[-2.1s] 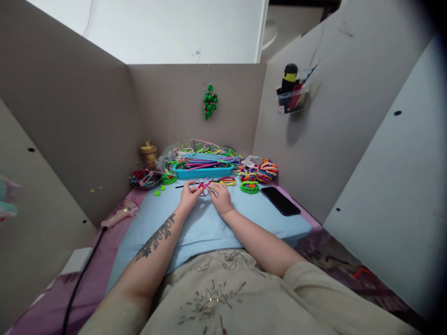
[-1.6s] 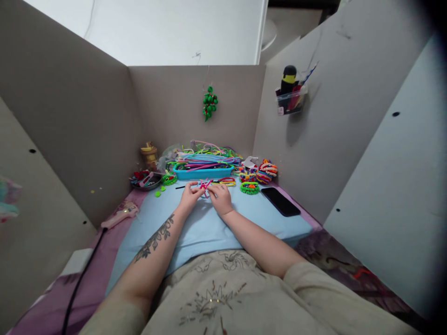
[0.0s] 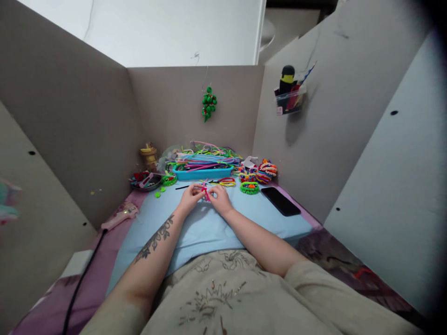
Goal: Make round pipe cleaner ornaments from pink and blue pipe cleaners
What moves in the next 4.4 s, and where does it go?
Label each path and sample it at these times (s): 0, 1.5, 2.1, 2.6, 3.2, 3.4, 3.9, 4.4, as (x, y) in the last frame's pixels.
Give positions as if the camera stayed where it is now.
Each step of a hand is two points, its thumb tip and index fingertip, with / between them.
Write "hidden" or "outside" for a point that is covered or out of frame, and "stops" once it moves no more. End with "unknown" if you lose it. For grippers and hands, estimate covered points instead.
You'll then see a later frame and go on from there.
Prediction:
right hand: (209, 194)/(208, 196) (213, 189)/(212, 191) (210, 189)/(210, 192) (210, 189)/(211, 194) (213, 188)/(211, 188) (209, 191)/(205, 188) (207, 193)/(202, 186) (209, 191)/(206, 191)

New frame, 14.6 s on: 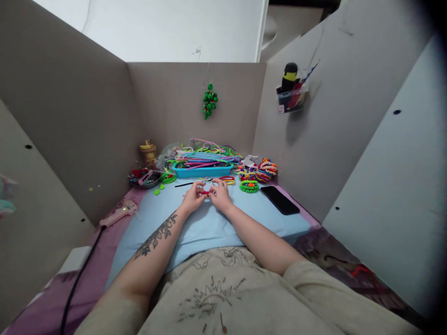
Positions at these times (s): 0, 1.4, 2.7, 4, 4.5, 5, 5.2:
left hand: (207, 195)/(205, 187) (206, 193)/(203, 183) (199, 191)/(199, 188) (198, 194)/(200, 189) (192, 187)/(192, 182) (191, 179)/(191, 174) (187, 173)/(187, 168)
right hand: (211, 193)/(208, 194) (207, 189)/(208, 190) (217, 189)/(216, 186) (213, 199)/(212, 192) (217, 192)/(217, 186) (212, 191)/(212, 189) (212, 191)/(211, 189)

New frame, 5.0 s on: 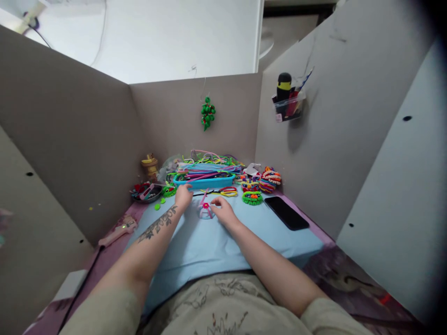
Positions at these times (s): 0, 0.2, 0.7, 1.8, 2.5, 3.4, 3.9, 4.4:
left hand: (192, 193)/(192, 187) (187, 186)/(188, 180) (184, 183)/(183, 185) (200, 202)/(201, 196) (202, 203)/(201, 195) (203, 204)/(201, 194) stops

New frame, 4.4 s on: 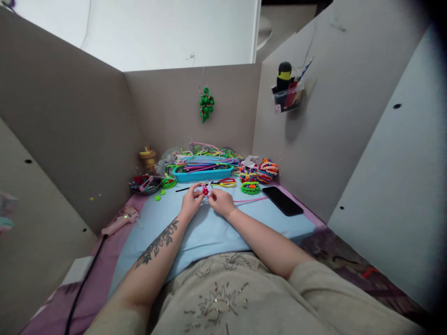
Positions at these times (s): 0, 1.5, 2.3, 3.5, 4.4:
long pink pipe cleaner: (240, 202) (242, 218) (241, 225) (232, 234) (232, 229)
right hand: (211, 197)/(210, 199) (206, 195)/(206, 195) (206, 192)/(205, 188) (207, 194)/(207, 191) (207, 193)/(209, 193)

